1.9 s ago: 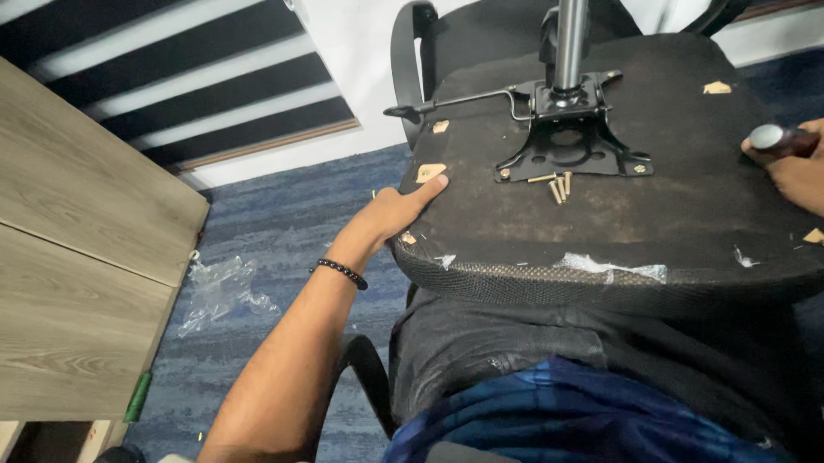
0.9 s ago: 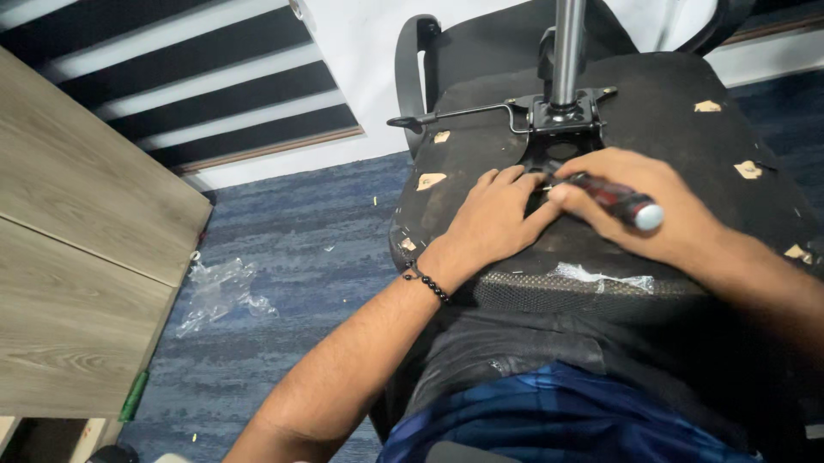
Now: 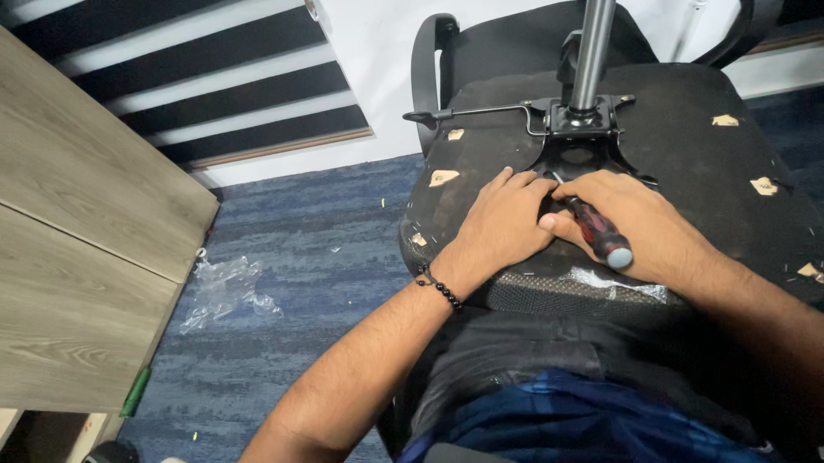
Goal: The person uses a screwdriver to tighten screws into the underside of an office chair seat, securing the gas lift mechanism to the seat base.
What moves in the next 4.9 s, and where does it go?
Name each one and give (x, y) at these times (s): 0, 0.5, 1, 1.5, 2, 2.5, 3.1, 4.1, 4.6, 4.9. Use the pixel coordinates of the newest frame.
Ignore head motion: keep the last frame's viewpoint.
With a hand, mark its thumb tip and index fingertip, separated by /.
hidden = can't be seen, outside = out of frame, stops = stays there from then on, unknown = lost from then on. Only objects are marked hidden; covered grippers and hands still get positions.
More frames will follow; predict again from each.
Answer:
red and black screwdriver: (596, 230) (596, 230) (594, 229) (596, 226) (631, 223) (688, 176) (673, 126) (638, 85) (598, 95) (594, 88)
brass screw: hidden hidden hidden hidden hidden hidden (549, 187) (526, 173) (516, 170) (524, 171)
left hand: (550, 221)/(550, 185) (550, 218)/(549, 185) (552, 220)/(551, 188) (554, 216)/(551, 186) (572, 210)/(553, 167) (588, 213)/(564, 184) (553, 195)/(537, 178) (529, 173)/(521, 165) (513, 173)/(518, 166) (526, 178)/(520, 169)
right hand: (550, 228)/(560, 197) (549, 231)/(559, 197) (548, 228)/(560, 196) (550, 227)/(558, 195) (568, 217)/(573, 182) (620, 153)/(607, 169) (621, 115)/(619, 122) (592, 72)/(586, 106) (553, 121)/(564, 104) (550, 113)/(562, 105)

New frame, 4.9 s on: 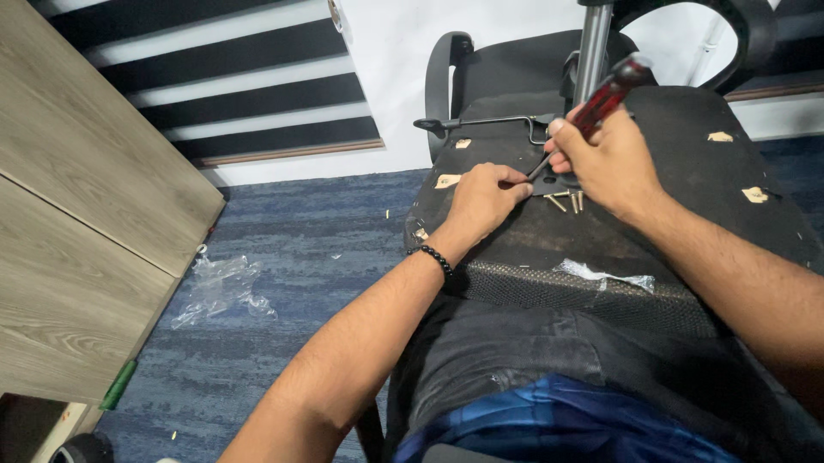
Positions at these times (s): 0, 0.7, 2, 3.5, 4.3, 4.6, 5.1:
red and black screwdriver: (597, 107) (576, 99) (493, 91) (534, 77) (559, 74) (535, 72) (512, 88)
left hand: (529, 189)/(524, 181) (527, 182)/(522, 175) (532, 175)/(520, 173) (531, 173)/(524, 172) (531, 170)/(530, 166) stops
right hand: (555, 126)/(567, 121) (540, 121)/(546, 124) (496, 127)/(499, 120) (521, 153)/(529, 153) (527, 150)/(534, 152) (526, 150)/(519, 150) (514, 157)/(522, 154)

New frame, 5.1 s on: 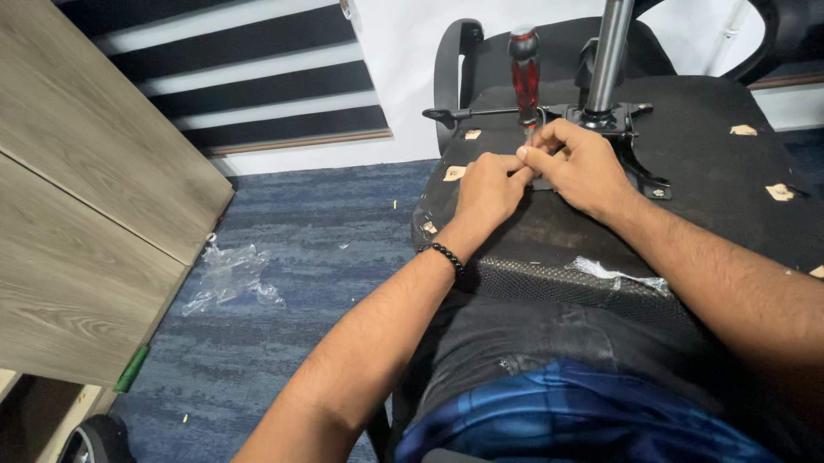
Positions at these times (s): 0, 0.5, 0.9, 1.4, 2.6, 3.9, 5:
red and black screwdriver: (525, 82) (535, 75) (560, 70) (543, 74) (540, 76) (539, 82) (551, 81)

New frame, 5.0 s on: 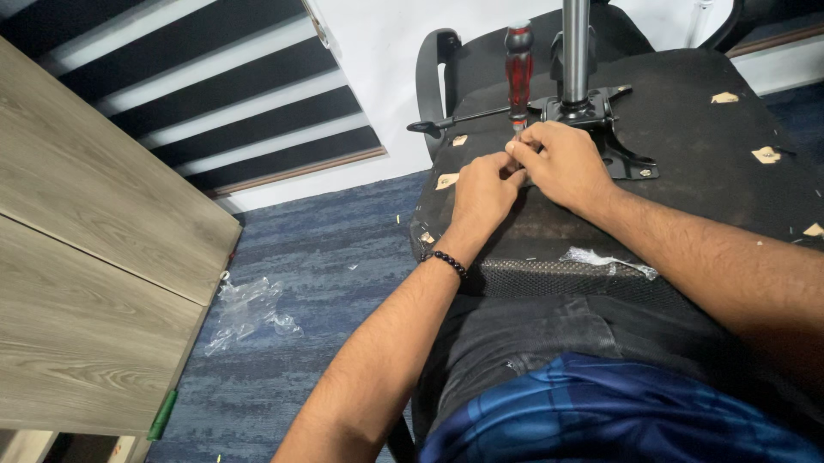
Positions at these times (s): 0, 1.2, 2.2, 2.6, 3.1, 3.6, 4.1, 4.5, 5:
red and black screwdriver: (519, 76) (519, 76) (504, 81) (500, 87) (510, 80) (528, 77) stops
right hand: (513, 147)/(522, 147) (515, 145)/(519, 149) (512, 148)/(513, 146) (508, 154)/(519, 150) (514, 147)/(516, 149) (515, 148)/(528, 152) (516, 145)/(518, 148) (516, 149)/(524, 153) (521, 113)/(523, 87)

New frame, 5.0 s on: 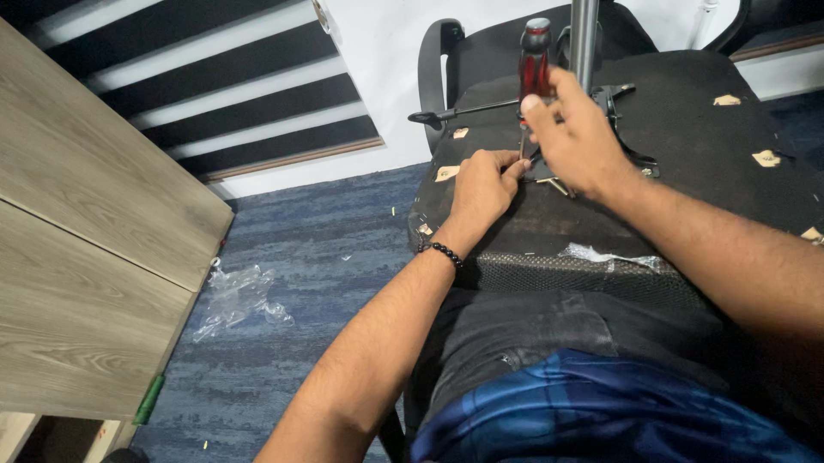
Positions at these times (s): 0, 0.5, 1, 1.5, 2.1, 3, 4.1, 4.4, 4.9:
red and black screwdriver: (533, 72) (515, 74) (547, 72) (522, 79) (512, 82) (509, 92) (508, 76) (519, 63) (535, 73)
right hand: (528, 108)/(531, 82) (507, 104)/(520, 91) (515, 95)/(545, 76) (521, 67)/(510, 21) (498, 59)/(496, 40) (500, 75)/(485, 43) (501, 72)/(493, 22) (510, 61)/(516, 14) (515, 99)/(544, 28)

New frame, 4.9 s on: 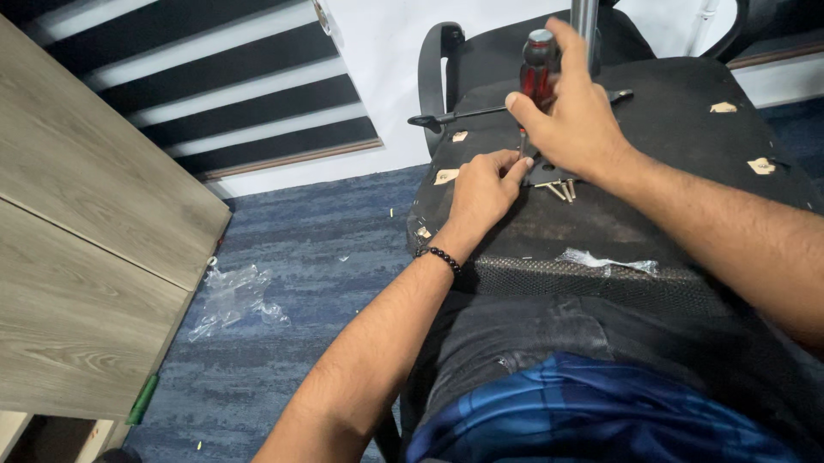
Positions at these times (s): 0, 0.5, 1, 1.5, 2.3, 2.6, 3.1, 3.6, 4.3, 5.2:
red and black screwdriver: (536, 80) (685, 43) (728, 54) (573, 155) (729, 71) (775, 73) (743, 71) (726, 69) (702, 77) (701, 76)
brass screw: (572, 188) (572, 188) (572, 188) (572, 188) (572, 188) (578, 187) (598, 178) (640, 184) (645, 185) hidden
left hand: (529, 159)/(523, 161) (585, 197)/(564, 150) (574, 201)/(576, 177) (574, 201)/(579, 181) (582, 200)/(578, 176) (583, 200)/(572, 179) (602, 185)/(602, 173) (634, 184)/(642, 173) (645, 191)/(644, 181) (653, 177)/(649, 170)
right hand: (515, 105)/(545, 36) (635, 46)/(649, 39) (686, 78)/(704, 65) (592, 171)/(601, 158) (707, 91)/(712, 90) (741, 72)/(727, 89) (704, 65)/(699, 88) (689, 61)/(690, 93) (668, 81)/(673, 114) (669, 81)/(673, 113)

